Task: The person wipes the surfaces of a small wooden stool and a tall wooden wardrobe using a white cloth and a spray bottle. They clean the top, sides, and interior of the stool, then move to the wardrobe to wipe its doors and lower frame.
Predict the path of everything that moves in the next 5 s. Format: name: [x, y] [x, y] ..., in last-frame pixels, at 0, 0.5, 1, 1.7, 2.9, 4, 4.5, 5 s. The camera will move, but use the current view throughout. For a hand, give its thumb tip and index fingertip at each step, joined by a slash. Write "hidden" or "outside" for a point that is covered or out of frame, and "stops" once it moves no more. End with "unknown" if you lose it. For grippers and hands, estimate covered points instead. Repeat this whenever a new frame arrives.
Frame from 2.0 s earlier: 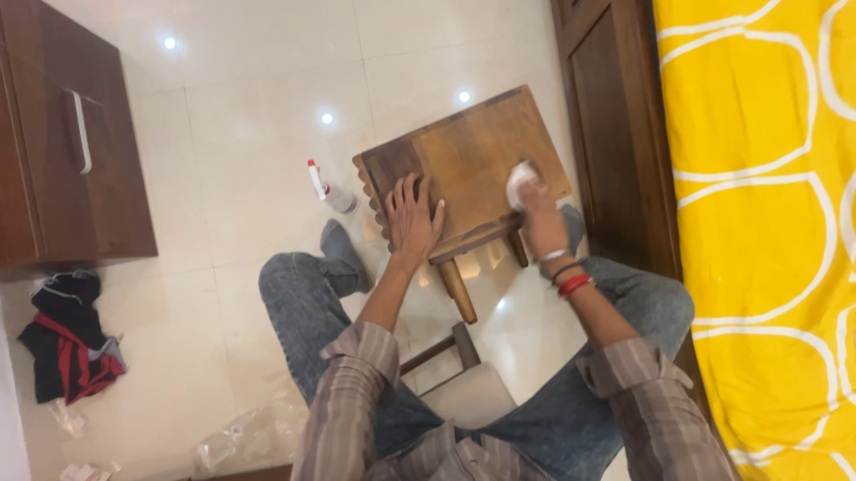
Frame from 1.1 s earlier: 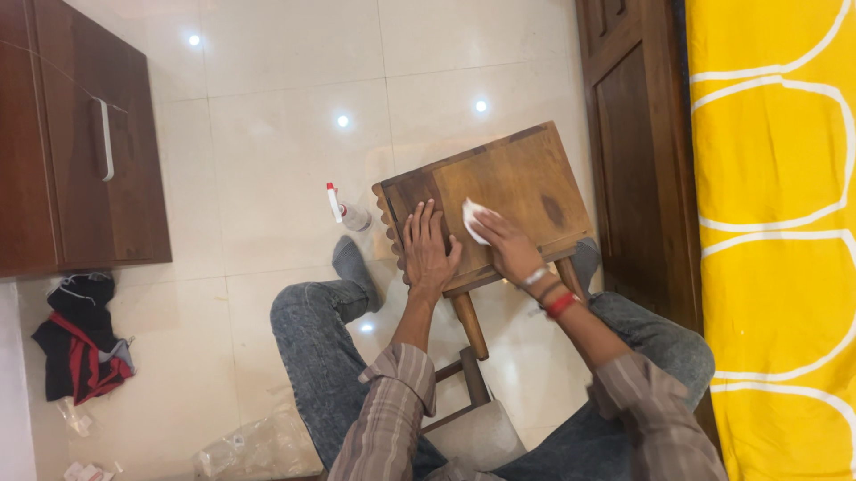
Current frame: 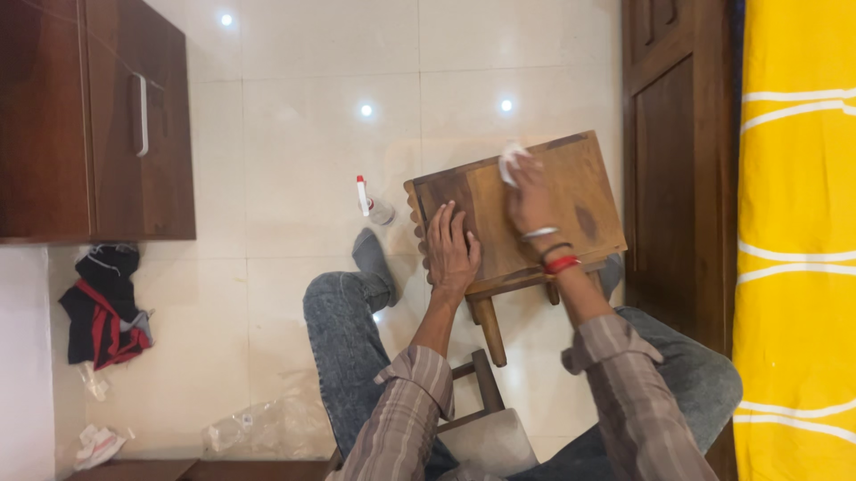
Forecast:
small wooden cabinet stool: [515, 215] [515, 215] [515, 215] [515, 215] [535, 226] [536, 219] [526, 219] [523, 223]
white cloth: [512, 164] [435, 197] [542, 239] [596, 188] [451, 219] [541, 156] [605, 215] [500, 268]
left hand: [469, 234]/[461, 211] [474, 234]/[444, 205] [471, 232]/[460, 214] [471, 232]/[461, 212] [462, 240]/[457, 212] [542, 170]/[539, 142] [606, 254]/[620, 230] [503, 298]/[513, 266]
right hand: [517, 183]/[507, 158] [459, 228]/[437, 206] [545, 264]/[543, 238] [576, 202]/[596, 180] [615, 250]/[622, 228] [617, 235]/[615, 222] [641, 232]/[641, 223] [609, 241]/[606, 229]

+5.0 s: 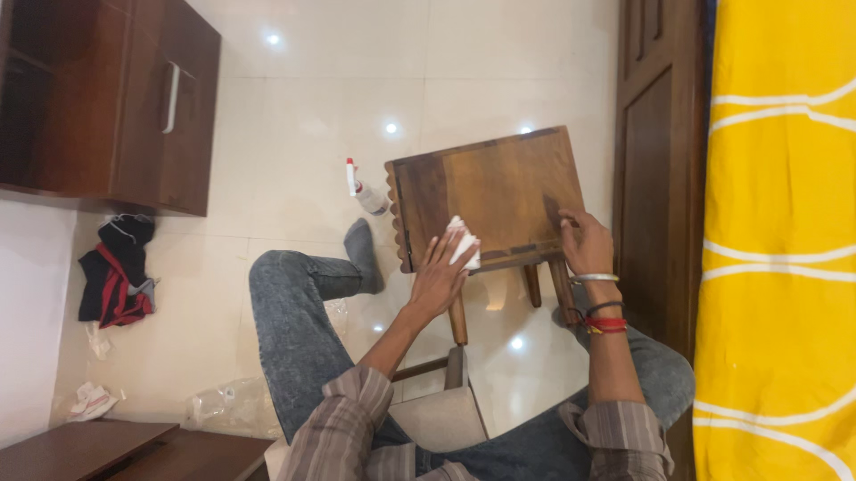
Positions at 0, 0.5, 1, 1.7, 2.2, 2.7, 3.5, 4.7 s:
small wooden cabinet stool: [487, 202] [487, 208] [486, 201] [488, 203] [486, 202] [496, 187] [487, 176] [492, 175]
white cloth: [463, 243] [472, 272] [481, 242] [425, 283] [447, 289] [467, 295] hidden [411, 231]
left hand: [465, 272]/[475, 241] [450, 293]/[482, 275] [464, 266]/[490, 247] [425, 282]/[425, 277] [466, 293]/[446, 297] [463, 281]/[445, 283] [436, 266]/[419, 268] [432, 246]/[405, 200]
right hand: [565, 222]/[563, 211] [563, 230]/[560, 218] [554, 237]/[597, 228] [541, 260]/[562, 250] [534, 253]/[548, 268] [536, 250]/[552, 273] [497, 249]/[507, 259] [432, 254]/[435, 259]

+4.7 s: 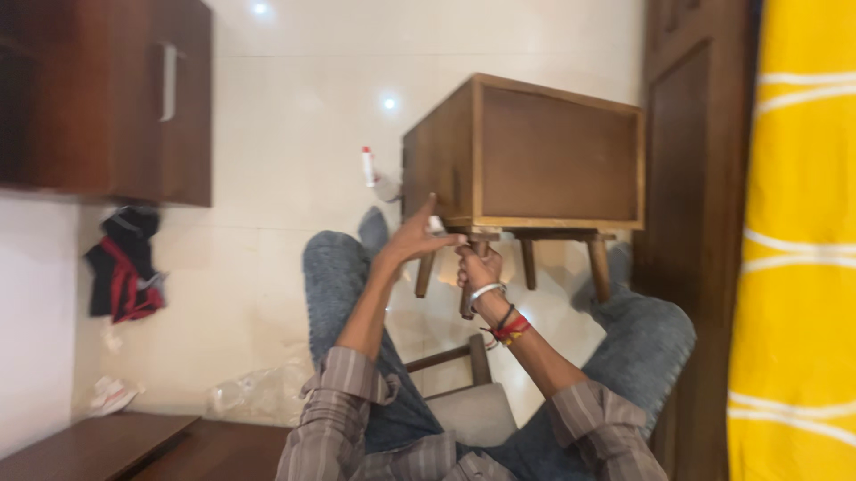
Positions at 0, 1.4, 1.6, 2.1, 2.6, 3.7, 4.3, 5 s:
white cloth: [436, 224] [414, 249] [411, 259] [379, 198] [498, 162] [509, 105] [519, 131] [557, 135]
left hand: [461, 240]/[428, 191] [427, 238]/[411, 207] [425, 248]/[418, 220] [387, 205]/[381, 193] [487, 154]/[499, 136] [450, 92]/[471, 87] [521, 145]/[513, 114] [492, 138]/[492, 128]
right hand: [459, 248]/[463, 253] [429, 247]/[435, 252] [429, 257]/[435, 259] [458, 247]/[473, 243] [530, 155]/[539, 149] [550, 136]/[556, 123] [542, 135]/[542, 121] [550, 165]/[559, 147]

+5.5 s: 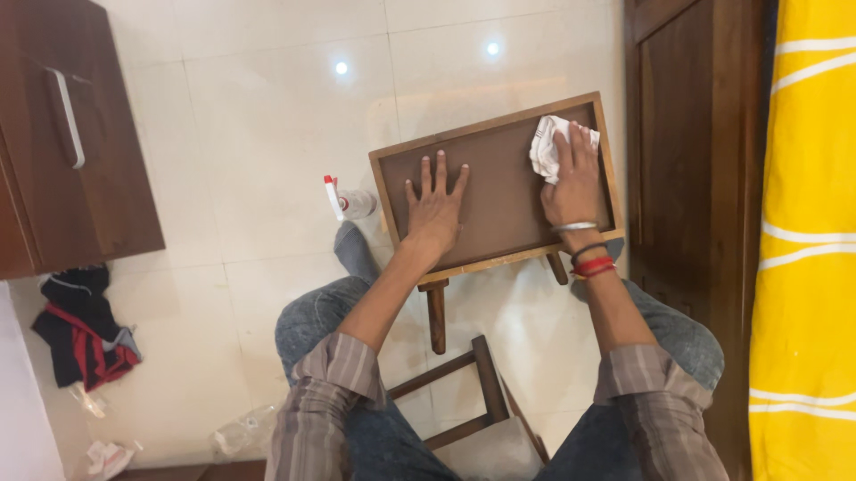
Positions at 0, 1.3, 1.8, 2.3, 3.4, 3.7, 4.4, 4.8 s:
white cloth: [556, 147] [532, 150] [394, 168] [563, 151] [448, 236] [556, 165] [417, 246] [526, 212]
left hand: [458, 228]/[464, 165] [410, 221]/[406, 171] [386, 201]/[376, 161] [385, 211]/[379, 167] [408, 224]/[405, 174] [406, 221]/[404, 174] stops
right hand: [557, 178]/[559, 134] [511, 161]/[529, 132] [397, 195]/[389, 164] [543, 167]/[561, 133] [454, 261]/[439, 241] [551, 189]/[549, 173] [420, 270]/[413, 257] [528, 231]/[526, 218]

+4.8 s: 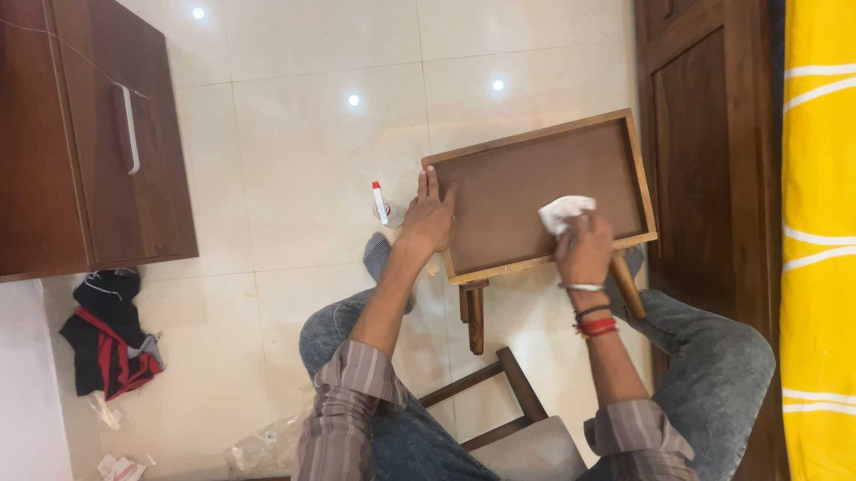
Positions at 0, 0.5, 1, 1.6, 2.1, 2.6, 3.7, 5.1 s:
white cloth: [566, 214] [460, 203] [506, 173] [586, 144] [590, 165] [620, 110] [567, 254] [660, 114]
left hand: [448, 219]/[450, 182] [438, 223]/[445, 176] [457, 202]/[447, 160] [485, 243]/[491, 185] [491, 237]/[491, 187] [484, 240]/[483, 204] [467, 244]/[464, 203] [448, 150]/[440, 159]
right hand: [568, 232]/[566, 220] [469, 227]/[454, 204] [518, 201]/[504, 169] [577, 166]/[592, 135] [574, 183]/[596, 154] [615, 128]/[611, 114] [590, 282]/[570, 261] [649, 122]/[657, 129]

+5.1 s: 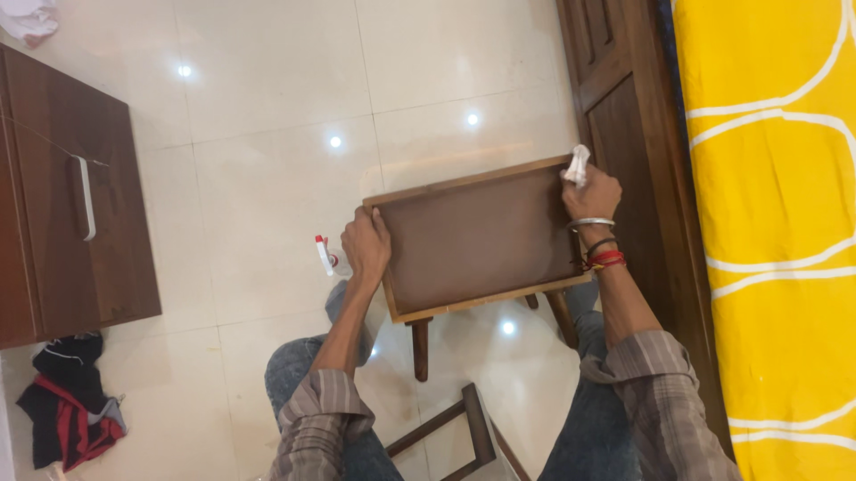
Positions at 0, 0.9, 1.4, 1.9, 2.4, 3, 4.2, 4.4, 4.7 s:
small wooden cabinet stool: [479, 240] [504, 250] [503, 284] [502, 300] [504, 314] [499, 283] stops
white cloth: [576, 166] [638, 287] [636, 334] [630, 350] hidden hidden [533, 268] stops
left hand: [377, 211]/[372, 219] [394, 279]/[384, 254] [396, 345]/[384, 318] [387, 376]/[374, 333] [418, 372]/[393, 323] [420, 350]/[393, 302] [390, 166]/[370, 154] [387, 169]/[384, 156] [395, 172]/[401, 166]
right hand: [566, 174]/[577, 179] [616, 277]/[635, 276] [635, 337]/[634, 339] [614, 341]/[612, 332] [613, 377]/[593, 369] [598, 341]/[587, 329] [518, 295]/[513, 264] [518, 300]/[513, 265] [519, 303]/[514, 264]

